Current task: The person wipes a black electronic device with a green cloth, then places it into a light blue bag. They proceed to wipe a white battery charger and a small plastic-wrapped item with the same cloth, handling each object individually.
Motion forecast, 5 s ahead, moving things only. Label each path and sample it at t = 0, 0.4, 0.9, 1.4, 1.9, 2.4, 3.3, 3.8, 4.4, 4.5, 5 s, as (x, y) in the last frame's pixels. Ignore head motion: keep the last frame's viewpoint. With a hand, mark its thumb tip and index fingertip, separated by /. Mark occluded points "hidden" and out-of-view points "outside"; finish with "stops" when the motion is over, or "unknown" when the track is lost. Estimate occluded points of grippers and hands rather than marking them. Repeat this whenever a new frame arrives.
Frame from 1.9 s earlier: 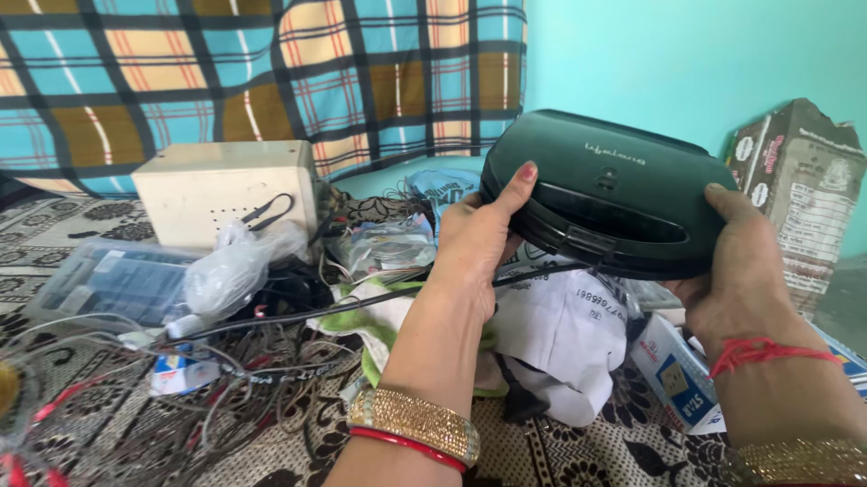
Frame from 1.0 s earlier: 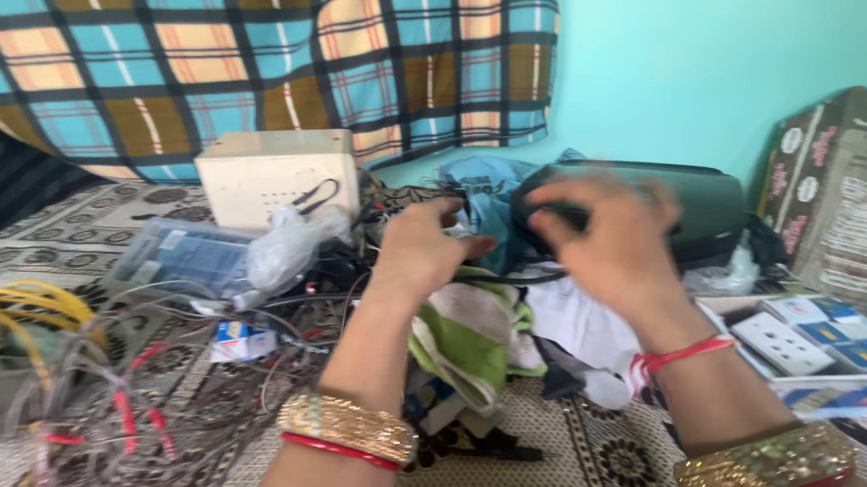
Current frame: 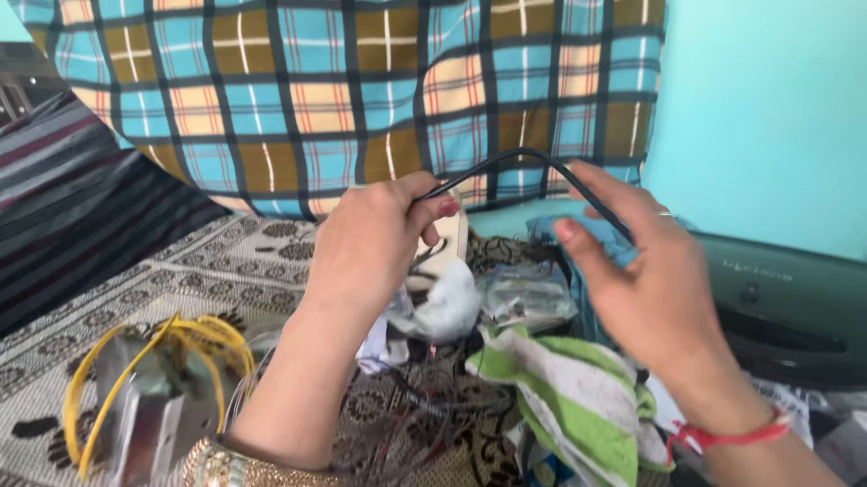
green and white striped cloth: (569, 399) (569, 399) (569, 399) (565, 396) (481, 235) (568, 214) (516, 294) (543, 314) (560, 309) (561, 308) (608, 360)
left hand: (449, 198)/(438, 210) (501, 148)/(492, 156) (460, 239)/(457, 247) (474, 265)/(466, 239) (510, 246)/(544, 232) (529, 234)/(554, 236) (445, 257)/(460, 230) (464, 220)/(471, 219) (464, 186)/(473, 190) (428, 173)/(440, 183) (548, 214)/(563, 185)
right hand: (562, 225)/(579, 167) (604, 112)/(593, 91) (739, 114)/(730, 95) (545, 376)/(563, 333) (534, 259)/(535, 218) (566, 251)/(538, 235) (536, 220)/(521, 203) (599, 193)/(588, 190) (599, 211)/(614, 206) (607, 228)/(626, 227) (660, 305)/(673, 254)

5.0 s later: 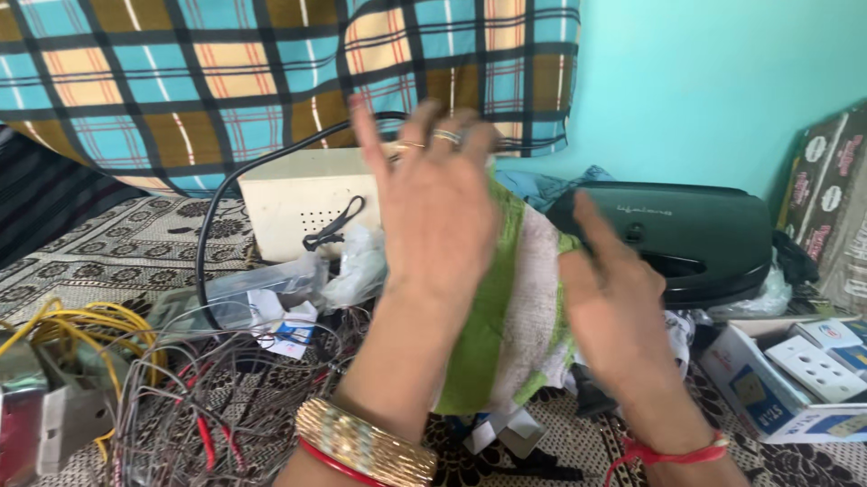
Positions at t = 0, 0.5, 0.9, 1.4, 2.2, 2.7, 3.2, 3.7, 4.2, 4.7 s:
black sandwich maker with cord: (657, 241) (651, 245) (651, 243) (644, 238) (626, 230) (703, 167) (712, 145) (767, 163) (717, 207) (682, 204)
green and white striped cloth: (512, 304) (538, 334) (534, 321) (509, 356) stops
light blue bag: (542, 189) (542, 189) (542, 189) (542, 189) (542, 189) (542, 189) (542, 189) (542, 189) (536, 208) (526, 211)
left hand: (467, 171)/(480, 141) (570, 273)/(535, 222) (547, 245)/(539, 232) (563, 277)/(514, 264) (529, 250)/(499, 263) (597, 161)/(499, 156) (602, 135)/(574, 165) (522, 233)/(495, 242) (515, 239)/(514, 238) (501, 231)/(520, 219)
right hand: (577, 255)/(589, 207) (693, 236)/(796, 249) (696, 233)/(705, 243) (702, 226)/(710, 237) (650, 228)/(710, 243) (821, 176)/(805, 166) outside/(806, 147) outside/(849, 168) (814, 218)/(786, 209) (760, 209)/(740, 198)

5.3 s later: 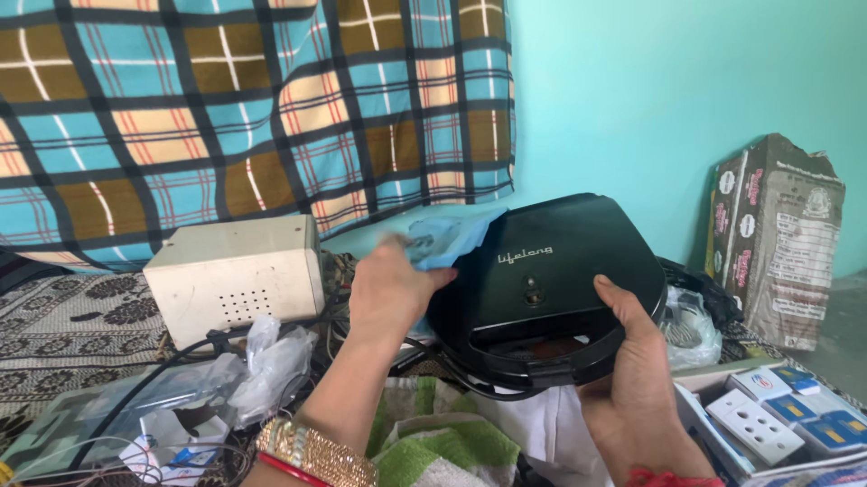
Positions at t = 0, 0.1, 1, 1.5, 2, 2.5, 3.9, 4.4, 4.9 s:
black sandwich maker with cord: (545, 287) (546, 284) (478, 285) (463, 286) (464, 295) (482, 287) (466, 308) (481, 280) (494, 253)
light blue bag: (447, 243) (448, 238) (394, 321) (381, 305) (387, 284) (408, 229) (400, 261) (414, 235) (419, 244)
left hand: (450, 277)/(406, 247) (444, 274)/(424, 257) (387, 233)/(393, 230) (384, 224)/(414, 182) (413, 191)/(406, 177) (411, 262)/(385, 249) (413, 270)/(392, 264) (426, 260)/(422, 250) (438, 297)/(439, 240)
right hand: (603, 280)/(592, 275) (603, 282)/(590, 278) (515, 298)/(532, 273) (488, 310)/(517, 276) (489, 292)/(521, 264) (582, 275)/(559, 271) (510, 281)/(491, 298) (517, 241)/(483, 233) (485, 273)/(473, 268)

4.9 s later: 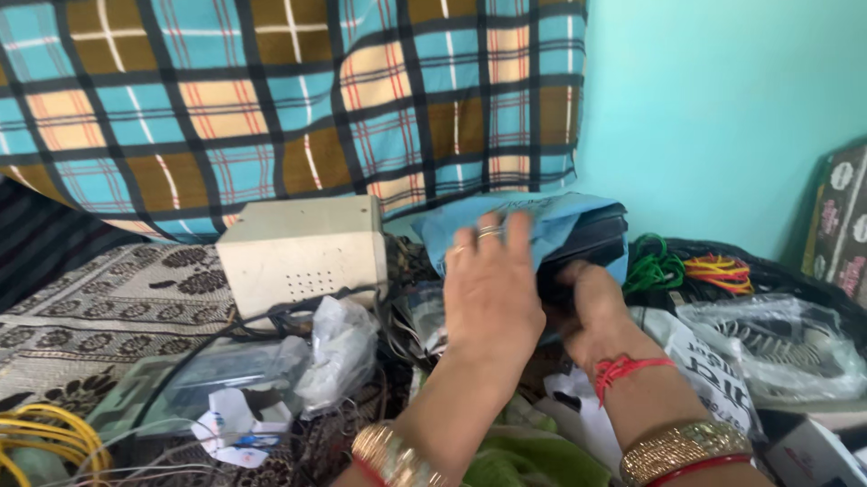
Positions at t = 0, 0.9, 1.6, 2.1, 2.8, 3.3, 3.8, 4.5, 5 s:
black sandwich maker with cord: (585, 243) (581, 247) (587, 265) (549, 297) stops
light blue bag: (522, 230) (530, 254) (558, 263) (535, 294) stops
left hand: (514, 291)/(518, 227) (520, 261)/(547, 213) (520, 283)/(542, 248) (455, 222)/(427, 227) (334, 249)/(309, 212) (330, 99)/(373, 106) (501, 85)/(573, 120) (532, 42)/(542, 104) (537, 48)/(585, 81)
right hand: (560, 266)/(545, 260) (603, 267)/(595, 262) (662, 266)/(660, 265) (505, 258)/(503, 251) (474, 213)/(459, 189) (558, 217)/(538, 209) (563, 201)/(658, 53) (730, 149)/(669, 161) (634, 238)/(573, 231)

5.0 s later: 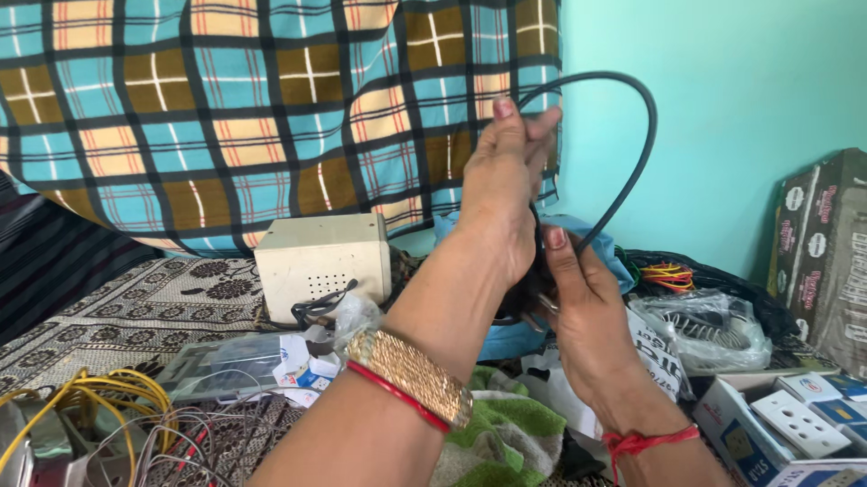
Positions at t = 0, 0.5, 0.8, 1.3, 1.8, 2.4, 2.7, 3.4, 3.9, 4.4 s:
light blue bag: (542, 277) (528, 266) (526, 270) (523, 257) (512, 246) (514, 258) (514, 264) (512, 268) (513, 256) (512, 270)
left hand: (500, 107)/(535, 128) (502, 295)/(504, 263) (452, 257)/(470, 206) (481, 272)/(505, 259) (536, 274)/(511, 248) (505, 262)/(489, 232) (497, 249)/(485, 236) (519, 306)/(487, 256) (507, 286)/(497, 256) (443, 207)/(422, 259)
right hand: (565, 232)/(531, 230) (574, 266)/(559, 277) (540, 298)/(548, 326) (511, 277)/(518, 294) (547, 232)/(551, 253) (517, 273)/(514, 248) (506, 260)/(519, 245) (538, 264)/(549, 246) (527, 261)/(549, 248) (597, 219)/(630, 219)

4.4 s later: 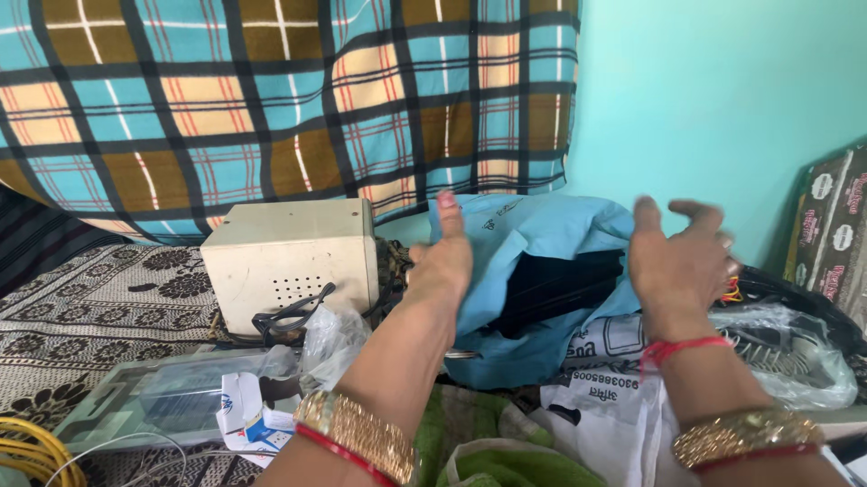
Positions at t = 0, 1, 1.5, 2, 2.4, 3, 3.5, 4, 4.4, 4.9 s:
black sandwich maker with cord: (555, 287) (588, 264) (612, 218) (481, 117) (175, 141) outside (7, 301) (19, 319) stops
light blue bag: (535, 277) (555, 245) (566, 183) (393, 60) (60, 83) outside outside (2, 291) outside outside
white battery charger in blue blister pack: (176, 399) (176, 399) (176, 399) (176, 399) (176, 399) (176, 399) (176, 399) (176, 399) (111, 397) (132, 346)
left hand: (448, 192)/(418, 255) (517, 206)/(461, 248) (514, 126)/(458, 168) (364, 26)/(352, 87) (79, 28)/(150, 71) outside outside outside (74, 288)/(98, 269) (136, 245)/(61, 221)
right hand: (638, 212)/(677, 212) (626, 203)/(585, 217) (676, 96)/(602, 135) outside/(490, 14) outside/(260, 31) (113, 176)/(98, 184) (101, 242)/(97, 255) (123, 270)/(156, 281) (176, 439)/(208, 331) (189, 338)/(230, 275)

